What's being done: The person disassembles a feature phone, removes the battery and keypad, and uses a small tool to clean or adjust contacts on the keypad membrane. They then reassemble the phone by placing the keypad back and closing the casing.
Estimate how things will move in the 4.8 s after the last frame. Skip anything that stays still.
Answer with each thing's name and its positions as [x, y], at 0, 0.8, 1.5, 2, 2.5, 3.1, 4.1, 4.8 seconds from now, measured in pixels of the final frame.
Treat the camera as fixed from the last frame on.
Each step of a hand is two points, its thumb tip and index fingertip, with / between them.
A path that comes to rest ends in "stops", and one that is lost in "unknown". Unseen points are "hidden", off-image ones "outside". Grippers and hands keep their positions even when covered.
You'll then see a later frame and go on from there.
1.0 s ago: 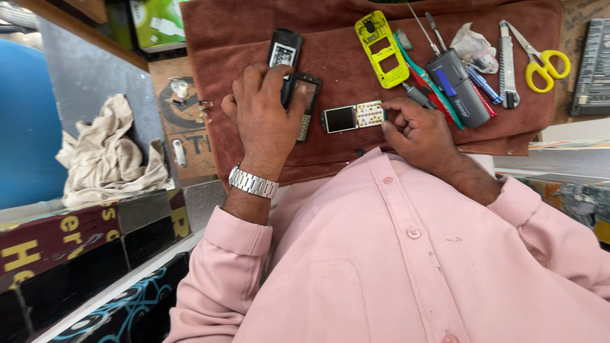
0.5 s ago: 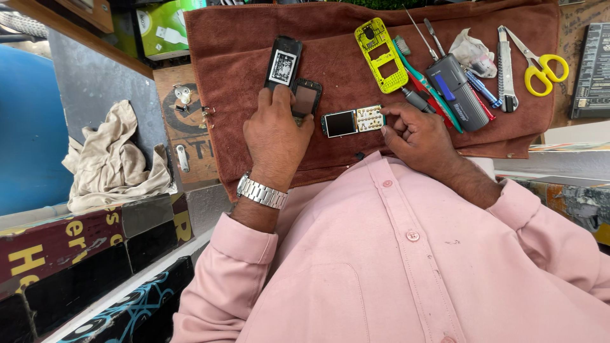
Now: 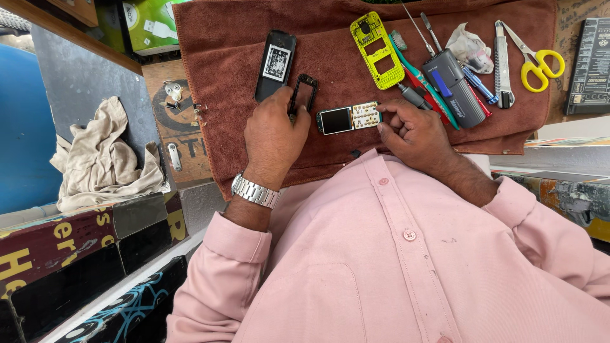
black phone front casing with keypad: [301, 103] [310, 99] [315, 95] [307, 94] [306, 92] [314, 96] stops
phone circuit board with screen: [350, 118] [359, 102] [355, 112] [355, 112] [355, 112] [355, 112] hidden hidden
white tissue: hidden hidden outside outside outside [321, 95] stops
left hand: [303, 108]/[292, 97] [297, 97]/[310, 70] [333, 118]/[306, 76] [320, 116]/[300, 70] [312, 117]/[299, 69] [314, 119]/[312, 75] [322, 123]/[314, 74] [322, 123]/[311, 73]
right hand: [381, 128]/[381, 109] [369, 130]/[387, 110] [378, 128]/[390, 128] outside outside [318, 91]/[321, 78] [323, 100]/[316, 93] [321, 108]/[312, 102]

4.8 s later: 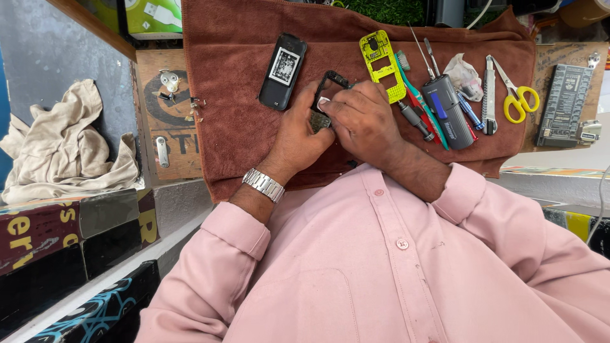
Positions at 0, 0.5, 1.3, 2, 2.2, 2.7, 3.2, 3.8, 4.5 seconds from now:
black phone front casing with keypad: [326, 99] [327, 101] [473, 261] [317, 99] [324, 104] [327, 111] [327, 111] [331, 111] [340, 111]
phone circuit board with screen: hidden hidden [367, 117] [403, 85] [402, 78] [363, 113] [331, 113] [334, 112] [342, 110]
white tissue: [324, 102] [341, 95] [413, 9] stops
left hand: [326, 128]/[320, 78] [328, 129]/[322, 79] [384, 288]/[414, 195] [295, 99]/[308, 70] [295, 95]/[323, 76] [296, 89]/[329, 76] [298, 92]/[329, 74] [321, 102]/[333, 76] [336, 105]/[337, 89]
right hand: [329, 113]/[322, 105] [339, 99]/[343, 96] [365, 135]/[383, 109] [408, 91]/[398, 77] [408, 87]/[394, 56] [372, 116]/[362, 104] [329, 138]/[335, 108] [327, 137]/[335, 105] [338, 129]/[350, 101]

